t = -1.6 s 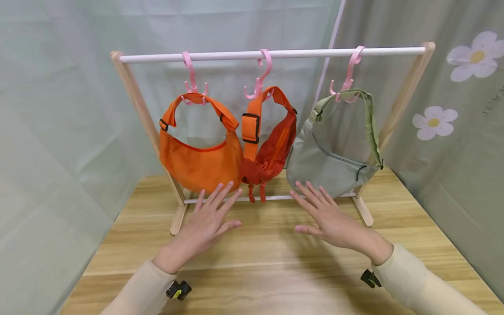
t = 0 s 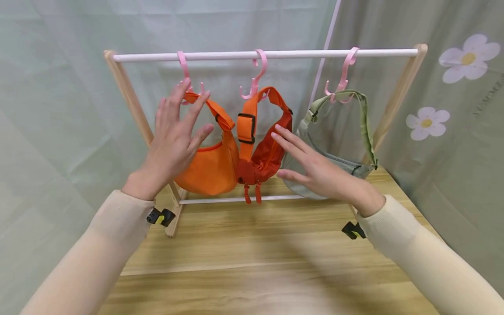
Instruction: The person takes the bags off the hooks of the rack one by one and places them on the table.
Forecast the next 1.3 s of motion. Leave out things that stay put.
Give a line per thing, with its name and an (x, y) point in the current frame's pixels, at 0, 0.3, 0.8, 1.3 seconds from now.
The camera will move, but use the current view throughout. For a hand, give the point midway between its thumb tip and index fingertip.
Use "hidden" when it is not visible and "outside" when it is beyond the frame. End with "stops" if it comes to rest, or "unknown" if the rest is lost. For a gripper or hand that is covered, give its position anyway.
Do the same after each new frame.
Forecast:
left hand: (203, 111) (193, 83) (188, 62) (188, 61)
right hand: (266, 157) (258, 141) (243, 121) (217, 107)

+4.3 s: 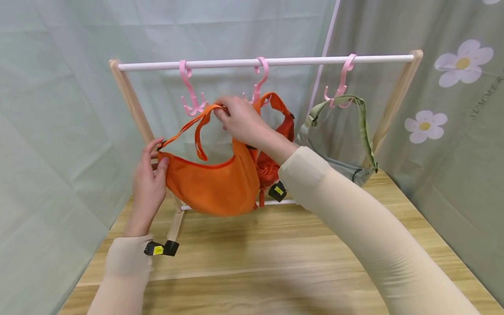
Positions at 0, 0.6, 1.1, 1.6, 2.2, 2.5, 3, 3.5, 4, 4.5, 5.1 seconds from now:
bright orange crescent shoulder bag: (211, 184) (184, 175) (170, 184) (161, 193) (157, 214) (158, 217) (156, 224) (157, 229) (164, 241) (165, 247) (167, 247)
left hand: (153, 146) (122, 120) (103, 126) (90, 142) (90, 165) (94, 172) (93, 177) (102, 182) (117, 194) (120, 206) (119, 207)
right hand: (202, 111) (209, 146) (210, 157) (207, 168) (206, 193) (203, 196) (201, 198) (198, 204) (198, 215) (200, 221) (202, 220)

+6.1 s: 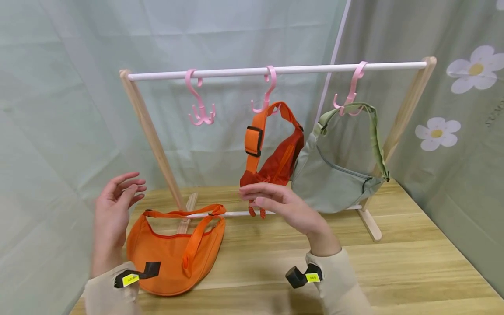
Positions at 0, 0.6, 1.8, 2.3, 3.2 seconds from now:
left hand: (128, 178) (153, 175) (216, 156) (233, 140) (248, 124)
right hand: (238, 197) (281, 175) (307, 122) (298, 80) (256, 67)

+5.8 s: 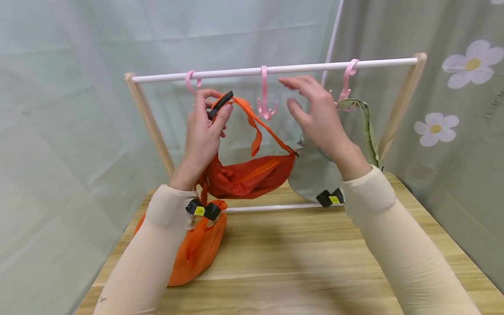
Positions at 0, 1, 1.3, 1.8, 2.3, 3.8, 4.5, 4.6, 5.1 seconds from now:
dark red-orange waist bag with buckle: (247, 177) (253, 163) (261, 159) (269, 157) (271, 178) (273, 202) (272, 214) (272, 215) (272, 222)
left hand: (218, 99) (198, 130) (202, 146) (206, 164) (205, 168) (214, 184) (217, 194) (217, 195) (221, 201)
right hand: (274, 90) (282, 124) (285, 108) (299, 106) (320, 140) (321, 177) (315, 186) (314, 188) (311, 194)

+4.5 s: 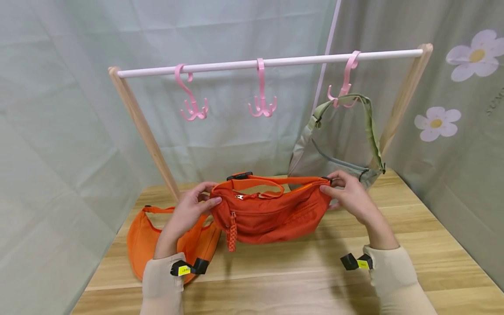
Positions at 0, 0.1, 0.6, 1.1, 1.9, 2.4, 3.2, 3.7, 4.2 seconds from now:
dark red-orange waist bag with buckle: (270, 215) (269, 216) (270, 222) (271, 226) stops
left hand: (212, 195) (212, 196) (216, 202) (219, 204) (220, 209) (220, 210) (221, 194) (221, 187) (234, 178)
right hand: (314, 185) (313, 186) (310, 193) (307, 197) (308, 201) (308, 204) (315, 189) (321, 181) (342, 150)

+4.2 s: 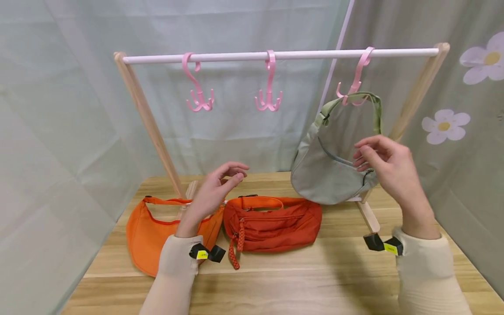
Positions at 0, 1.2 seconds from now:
left hand: (237, 172) (300, 125)
right hand: (349, 149) (351, 45)

